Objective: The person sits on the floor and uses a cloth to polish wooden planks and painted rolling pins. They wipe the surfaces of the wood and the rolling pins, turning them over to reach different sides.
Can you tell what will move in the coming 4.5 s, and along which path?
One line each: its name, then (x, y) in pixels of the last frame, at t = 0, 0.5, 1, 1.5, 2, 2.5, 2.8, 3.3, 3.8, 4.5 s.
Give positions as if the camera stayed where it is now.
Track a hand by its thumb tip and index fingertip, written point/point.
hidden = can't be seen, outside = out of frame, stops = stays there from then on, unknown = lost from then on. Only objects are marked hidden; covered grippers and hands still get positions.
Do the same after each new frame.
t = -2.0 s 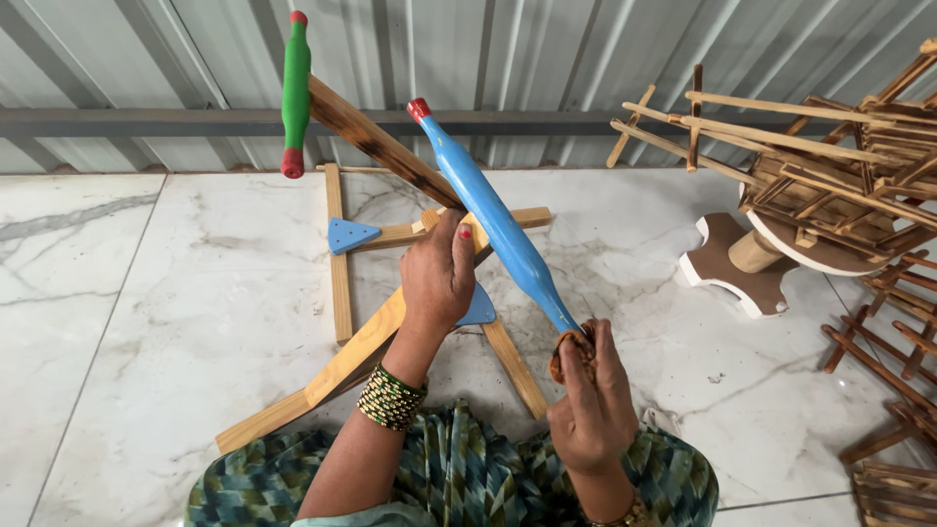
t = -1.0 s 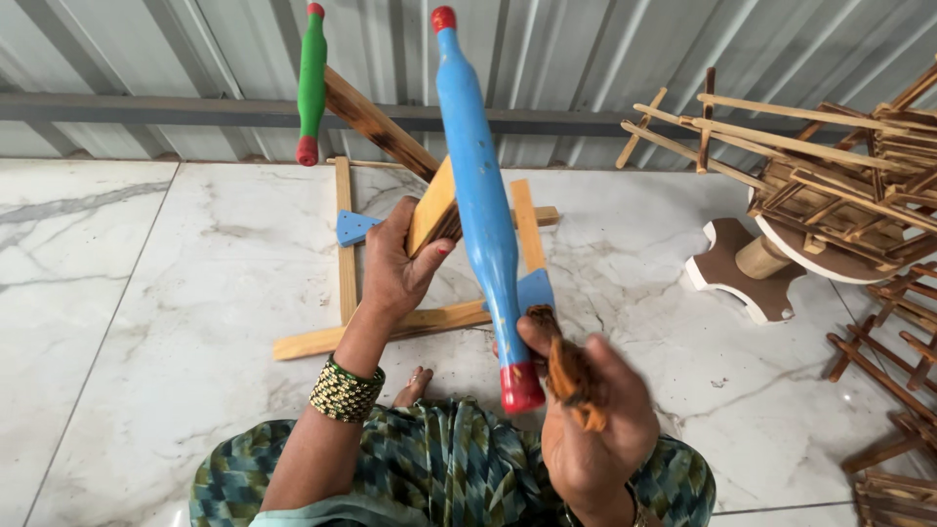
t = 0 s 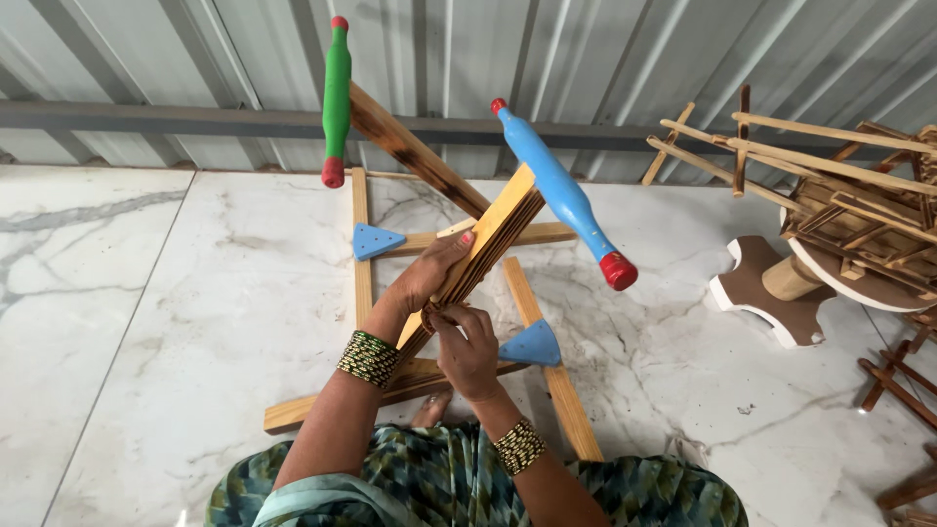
orange-brown polishing cloth: (433, 312) (467, 250) (433, 302) (419, 333) (527, 199) (422, 334) (536, 198) (411, 350) (596, 270) (513, 241)
left hand: (462, 234)/(481, 245) (442, 253)/(462, 274) (442, 252)/(459, 265) (443, 251)/(462, 274) (443, 251)/(460, 278) (440, 250)/(460, 272) (438, 250)/(462, 273) (438, 249)/(455, 279) (439, 251)/(461, 274) (437, 256)/(452, 280)
right hand: (443, 311)/(436, 306) (474, 271)/(466, 257) (443, 304)/(431, 295) (430, 331)/(421, 324) (521, 229)/(515, 219) (437, 329)/(427, 323) (546, 209)/(543, 200) (421, 352)/(414, 345) (599, 277)/(600, 259) (515, 244)/(514, 238)

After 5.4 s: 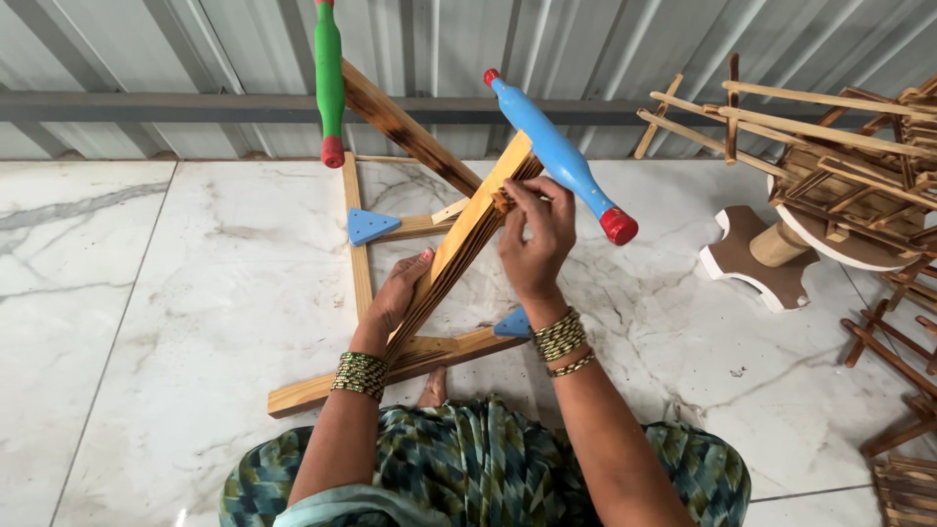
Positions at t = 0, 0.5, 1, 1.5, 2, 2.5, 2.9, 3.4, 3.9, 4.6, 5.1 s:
wooden walker frame with blue handle: (463, 240) (466, 242) (481, 237) (532, 258) (555, 264) (563, 255) (555, 257) (559, 260) (547, 263) stops
orange-brown polishing cloth: (502, 201) (516, 214) (528, 226) (567, 242) (606, 257) hidden hidden hidden (549, 291) hidden hidden
left hand: (431, 247)/(449, 266) (419, 248)/(441, 267) (407, 271)/(415, 301) (463, 280)/(463, 292) (489, 296)/(490, 302) (466, 274)/(499, 290) (446, 268)/(492, 288) (435, 268)/(482, 287) (434, 264)/(479, 287) (431, 271)/(475, 290) (432, 272)/(476, 290)
right hand: (513, 212)/(505, 196) (403, 383)/(394, 380) (519, 232)/(531, 222) (602, 210)/(594, 206) (620, 237)/(611, 247) (533, 265)/(529, 260) (487, 329)/(478, 317) (468, 333)/(466, 319) (561, 286)/(547, 283) (443, 357)/(434, 339) (601, 209)/(600, 193)

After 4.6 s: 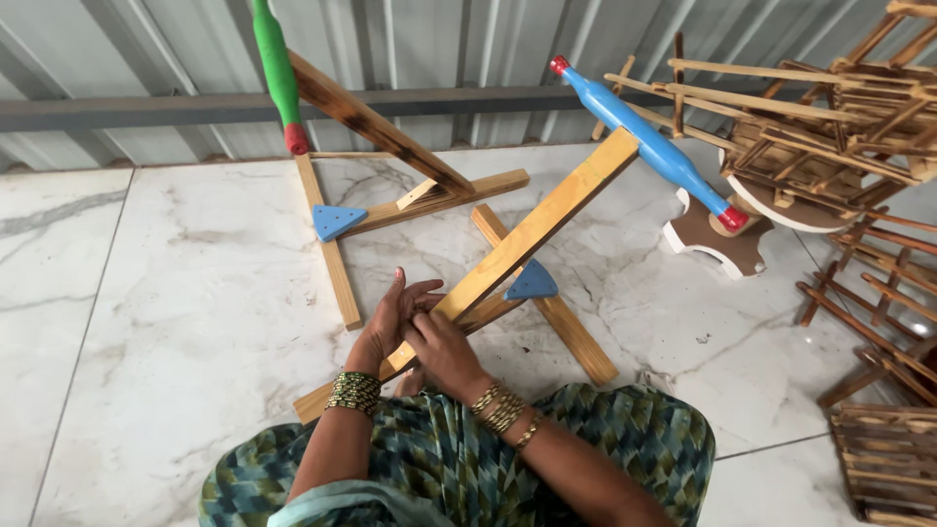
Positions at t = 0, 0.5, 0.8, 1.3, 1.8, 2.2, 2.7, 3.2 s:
orange-brown polishing cloth: hidden hidden hidden hidden hidden (501, 294) (415, 376) (476, 276)
left hand: (401, 261)/(447, 278) (402, 262)/(449, 278) (401, 260)/(450, 279) (400, 262)/(448, 280) (421, 275)/(455, 288) (418, 274)/(456, 289) (416, 275)/(456, 289) (465, 312)/(473, 278)
right hand: (419, 346)/(409, 328) (561, 189)/(559, 173) (408, 370)/(409, 358) (526, 280)/(514, 246) (438, 349)/(439, 345) (512, 291)/(508, 282) (430, 357)/(425, 355) (483, 297)/(478, 280)

